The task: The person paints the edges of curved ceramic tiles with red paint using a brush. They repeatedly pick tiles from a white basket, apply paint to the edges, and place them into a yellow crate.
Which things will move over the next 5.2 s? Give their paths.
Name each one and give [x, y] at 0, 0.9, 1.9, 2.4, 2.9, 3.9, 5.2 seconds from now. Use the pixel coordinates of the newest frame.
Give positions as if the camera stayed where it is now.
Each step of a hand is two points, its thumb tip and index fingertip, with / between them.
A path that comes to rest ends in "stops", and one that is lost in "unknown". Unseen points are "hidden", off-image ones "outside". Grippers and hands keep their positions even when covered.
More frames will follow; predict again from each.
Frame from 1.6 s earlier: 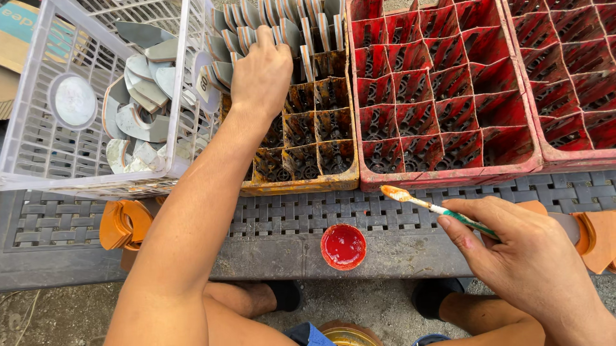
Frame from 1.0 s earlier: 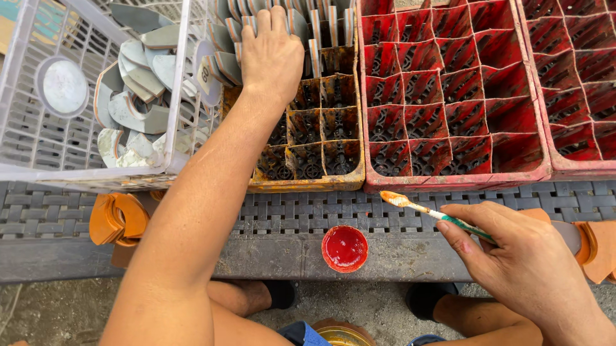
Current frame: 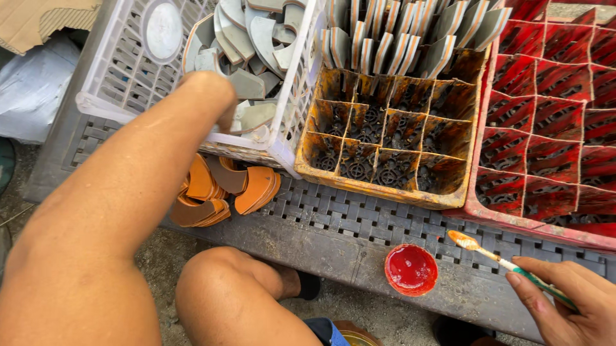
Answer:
green and white toothbrush: [505, 263] [499, 280] [493, 283] [476, 288] [468, 286] [435, 291] [518, 314]
curved gray tile with orange stripe: [256, 116] [258, 91] [313, 248] [311, 240] [298, 244] [336, 225] [372, 262]
left hand: [230, 141]/[217, 120] [256, 107]/[249, 81] [308, 266]/[291, 236] [294, 274]/[298, 243] [312, 257]/[293, 234] [337, 255]/[343, 216] [358, 292]/[382, 257]
right hand: [514, 277]/[520, 261] [507, 293]/[516, 277] [500, 299]/[508, 282] [486, 308]/[494, 290] [481, 305]/[487, 289] [451, 313]/[453, 301] [524, 341]/[509, 323]

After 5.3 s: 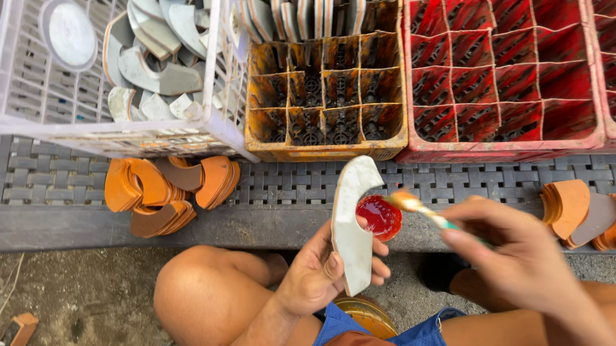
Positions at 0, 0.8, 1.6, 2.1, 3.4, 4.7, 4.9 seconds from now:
green and white toothbrush: [438, 219] [386, 233] [415, 188] [396, 216] [413, 231] [498, 175] [447, 186]
curved gray tile with orange stripe: [347, 226] [360, 239] [346, 230] [350, 233] [358, 245] [354, 195] [375, 194]
left hand: [334, 254]/[361, 219] [353, 279]/[376, 243] [351, 279]/[366, 235] [354, 284]/[368, 238] [338, 277]/[376, 246] [352, 256]/[352, 212] [340, 227]/[349, 191]
right hand: [455, 243]/[445, 229] [416, 233]/[411, 213] [417, 215]/[419, 201] [411, 224]/[413, 209] [437, 248]/[422, 228] [497, 193]/[506, 175] [470, 202]/[474, 186]

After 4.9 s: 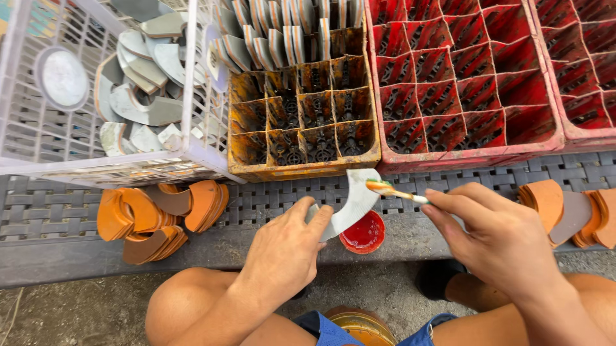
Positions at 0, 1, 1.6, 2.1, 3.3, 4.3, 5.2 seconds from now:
green and white toothbrush: [414, 198] [408, 207] [418, 196] [422, 192] [371, 233] [415, 192] [413, 173]
curved gray tile with orange stripe: [350, 210] [353, 223] [358, 222] [352, 216] [348, 204] [348, 202] [353, 209]
left hand: [319, 243]/[325, 208] [308, 243]/[329, 215] [310, 244]/[331, 215] [306, 244]/[325, 211] [308, 237]/[315, 200] [314, 239]/[314, 199] [306, 240]/[320, 207]
right hand: [435, 212]/[438, 196] [423, 211]/[426, 203] [425, 212]/[428, 201] [434, 205]/[439, 193] [393, 239]/[395, 230] [419, 209]/[422, 197] [422, 191]/[429, 180]

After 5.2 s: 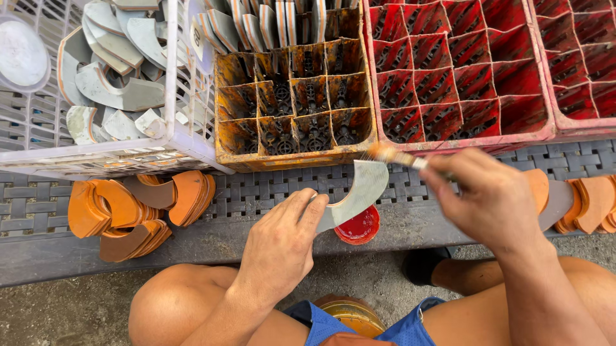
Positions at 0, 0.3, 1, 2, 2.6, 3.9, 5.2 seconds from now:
green and white toothbrush: [416, 162] [438, 149] [476, 152] [472, 160] [467, 162] [440, 194] [418, 203]
curved gray tile with orange stripe: [354, 200] [359, 205] [303, 61] outside outside hidden hidden
left hand: [305, 232]/[320, 198] [312, 235]/[323, 195] [305, 68]/[307, 78] [298, 19]/outside [300, 25]/outside unknown
right hand: [425, 181]/[432, 170] [444, 165]/[449, 152] [481, 162]/[488, 145] [477, 172]/[486, 157] [472, 175]/[480, 160] [447, 204]/[450, 188] [427, 215]/[431, 199]

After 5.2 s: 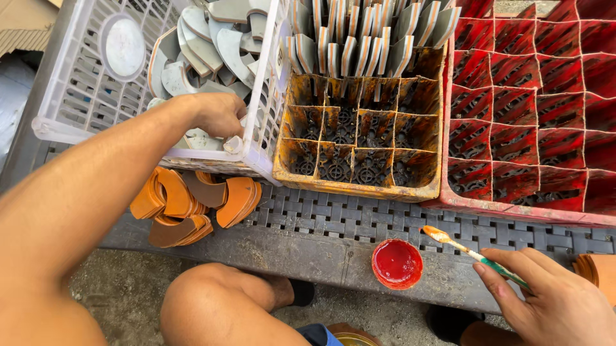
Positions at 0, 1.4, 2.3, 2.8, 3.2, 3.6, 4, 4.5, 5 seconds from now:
green and white toothbrush: [474, 255] [421, 270] [408, 320] [458, 276] [384, 289] [378, 287] [389, 269] [409, 254] [430, 254]
curved gray tile with orange stripe: hidden [306, 236] [322, 241] [339, 256] [360, 273] [358, 268] [361, 267] [347, 262] [351, 266]
left hand: [242, 137]/[236, 127] [318, 274]/[287, 256] [323, 276]/[306, 249] [340, 288]/[336, 281] [365, 301]/[363, 292] [363, 301]/[362, 290] [369, 306]/[366, 295] [362, 303]/[357, 293] [360, 302]/[359, 290]
right hand: [482, 271]/[490, 254] [434, 300]/[439, 291] [425, 337]/[418, 321] [479, 311]/[470, 288] [414, 315]/[401, 284] [405, 312]/[394, 280] [413, 292]/[413, 267] [410, 289]/[416, 264] [437, 280]/[439, 257]

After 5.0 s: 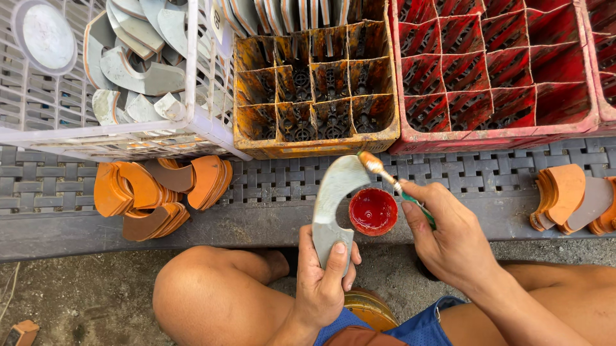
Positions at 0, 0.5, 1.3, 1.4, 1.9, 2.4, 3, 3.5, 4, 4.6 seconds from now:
green and white toothbrush: [397, 186] [382, 216] [396, 217] [376, 224] [360, 208] [461, 187] [450, 172] [426, 216] [433, 210] [388, 229]
curved gray tile with orange stripe: [326, 213] [339, 217] [334, 220] [333, 219] [331, 215] [357, 211] [362, 210] [374, 232] [371, 227] [361, 211]
left hand: [339, 243]/[338, 235] [345, 250]/[346, 238] [340, 246]/[341, 236] [341, 246]/[342, 236] [341, 246]/[339, 229] [332, 246]/[330, 210] [339, 242]/[338, 207] [340, 253]/[348, 225] [339, 251]/[345, 223] [333, 244]/[333, 212]
right hand: [407, 209]/[405, 187] [411, 240]/[388, 217] [418, 236]/[402, 215] [405, 242]/[389, 219] [383, 234]/[377, 206] [470, 205]/[469, 180] [460, 199]/[455, 178] [456, 222]/[441, 198] [455, 224]/[445, 205] [416, 249]/[401, 221]

